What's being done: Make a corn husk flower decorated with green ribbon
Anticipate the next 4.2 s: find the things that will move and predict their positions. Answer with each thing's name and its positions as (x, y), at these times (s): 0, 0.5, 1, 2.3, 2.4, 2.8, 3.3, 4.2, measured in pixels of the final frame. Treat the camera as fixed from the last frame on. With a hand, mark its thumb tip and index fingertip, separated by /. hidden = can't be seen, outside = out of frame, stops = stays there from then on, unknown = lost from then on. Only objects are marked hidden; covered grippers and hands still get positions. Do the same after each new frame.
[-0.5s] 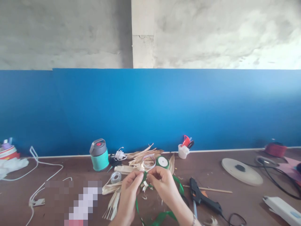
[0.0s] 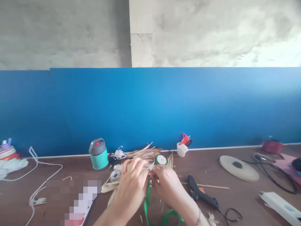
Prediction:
small corn husk flower: (149, 169) (147, 169) (142, 170) (145, 170) (145, 171) (147, 172) (147, 174) (146, 174)
green satin ribbon: (147, 202) (157, 204) (158, 203) (162, 204) (160, 204) (163, 205) (164, 206) (162, 208)
left hand: (143, 175)/(149, 175) (143, 171)/(146, 174) (142, 169)/(143, 172) (144, 171)/(145, 174) (144, 172)/(145, 174) (147, 172)/(148, 176) (148, 177)/(145, 180) (148, 176)/(145, 178)
right hand: (156, 175)/(153, 180) (152, 175)/(148, 163) (148, 174)/(148, 179) (148, 170)/(148, 174) (149, 170)/(148, 174) (149, 171)/(149, 175) (149, 173)/(147, 176) (148, 174)/(148, 176)

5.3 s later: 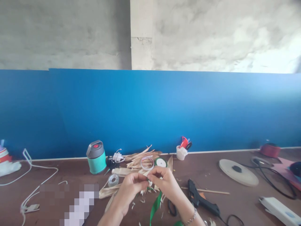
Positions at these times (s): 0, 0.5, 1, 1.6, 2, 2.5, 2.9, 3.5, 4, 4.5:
small corn husk flower: (147, 177) (148, 174) (147, 177) (148, 176) (147, 177) (147, 177) (147, 177) (150, 182) stops
left hand: (150, 182)/(147, 182) (149, 179)/(147, 182) (148, 179)/(147, 179) (148, 179)/(148, 180) (148, 179)/(148, 180) (145, 179)/(148, 177) (145, 178)/(148, 179) (152, 183)/(152, 188) (153, 188)/(150, 188) (150, 183)/(149, 184)
right hand: (148, 176)/(148, 181) (150, 174)/(147, 175) (152, 177)/(152, 179) (151, 177)/(151, 179) (152, 179)/(152, 183) (152, 182)/(152, 187) (151, 181)/(151, 183) (153, 182)/(152, 186) stops

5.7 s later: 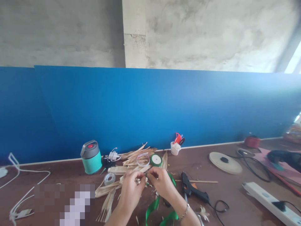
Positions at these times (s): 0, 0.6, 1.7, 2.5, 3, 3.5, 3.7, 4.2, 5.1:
small corn husk flower: (145, 176) (146, 176) (144, 184) (148, 185) (147, 182) stops
black hot glue gun: (192, 190) (192, 190) (187, 176) (164, 169) (169, 172) (166, 185) stops
left hand: (144, 177)/(145, 179) (146, 179)/(147, 183) (147, 181)/(147, 185) (152, 183)/(152, 187) (150, 181)/(150, 184) (148, 180)/(148, 185) (148, 180)/(148, 186) stops
right hand: (148, 175)/(149, 181) (150, 176)/(148, 181) (183, 180)/(180, 176) (152, 177)/(155, 172) (167, 183)/(167, 177) (165, 187)/(167, 191) stops

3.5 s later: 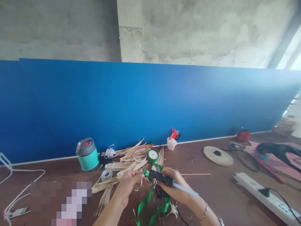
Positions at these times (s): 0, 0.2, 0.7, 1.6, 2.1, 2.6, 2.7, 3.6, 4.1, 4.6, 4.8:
green satin ribbon: (146, 200) (145, 200) (145, 200) (147, 199) (146, 199) (146, 199) (146, 199) (146, 200) (148, 200) (156, 206) (157, 206)
black hot glue gun: (161, 178) (160, 178) (159, 178) (160, 178) (160, 179) (160, 179) (160, 179) (172, 171) (190, 179) stops
right hand: (160, 181)/(163, 184) (159, 181)/(163, 185) (160, 181)/(163, 185) (160, 180)/(164, 184) (161, 182)/(163, 185) (163, 183)/(163, 185) (163, 183)/(163, 185) (176, 175)/(173, 175) (160, 173)/(155, 171) (147, 174)/(148, 175) (145, 173)/(147, 175)

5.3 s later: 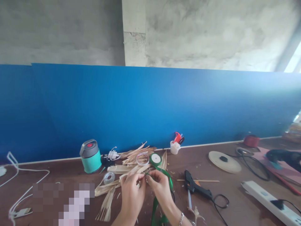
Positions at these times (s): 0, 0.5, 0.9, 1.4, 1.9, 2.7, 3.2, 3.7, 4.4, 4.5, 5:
small corn husk flower: (145, 176) (145, 175) (145, 175) (145, 175) (146, 175) (146, 177) (147, 179) (146, 179) (145, 182) (144, 182) (138, 182)
green satin ribbon: (155, 206) (153, 209) (152, 210) (152, 210) (152, 211) (151, 212) (153, 211) (153, 212) (154, 214) (155, 213) (150, 208)
left hand: (144, 178)/(146, 180) (145, 177)/(147, 180) (144, 178)/(146, 180) (143, 179)/(146, 180) (145, 179)/(145, 182) (144, 183)/(144, 185) (145, 179)/(148, 180) (144, 181)/(147, 185) (144, 181)/(145, 185) (143, 180)/(144, 184) (138, 177)/(138, 181)
right hand: (146, 176)/(147, 178) (147, 176)/(145, 181) (146, 178)/(145, 182) (149, 179)/(147, 184) (149, 179)/(148, 186) (150, 180)/(149, 186) (151, 179)/(150, 185) (150, 182)/(148, 187) (149, 182)/(148, 186) (149, 181)/(150, 189) (168, 192)/(165, 196)

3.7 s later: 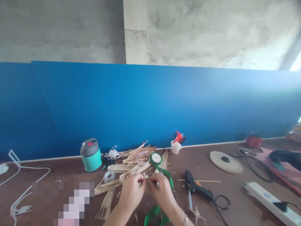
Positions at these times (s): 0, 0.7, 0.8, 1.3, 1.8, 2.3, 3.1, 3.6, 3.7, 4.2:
small corn husk flower: (146, 178) (146, 182) (144, 182) (138, 181) (138, 196) (139, 186) (140, 185) (139, 181) (139, 180) (138, 177)
green satin ribbon: (153, 212) (154, 214) (154, 213) (150, 208) (154, 216) (152, 213) (151, 205) (153, 199) (153, 198) (150, 195)
black-handled scissors: (169, 195) (169, 195) (169, 195) (169, 195) (169, 195) (166, 190) (164, 187) (169, 187) (169, 189) (161, 199)
left hand: (144, 181)/(147, 185) (145, 181)/(145, 185) (144, 180)/(144, 184) (138, 177)/(138, 180) (140, 191)/(139, 193) (139, 181)/(138, 183) (139, 180)/(138, 181) (139, 177)/(137, 178) (139, 176)/(137, 177) (138, 174)/(137, 175)
right hand: (151, 182)/(149, 186) (150, 182)/(148, 186) (149, 181)/(150, 188) (168, 192)/(165, 196) (158, 206)/(161, 210) (144, 187)/(140, 190) (170, 194)/(166, 189) (170, 191)/(165, 183) (166, 190)/(162, 183) (161, 205)/(157, 194)

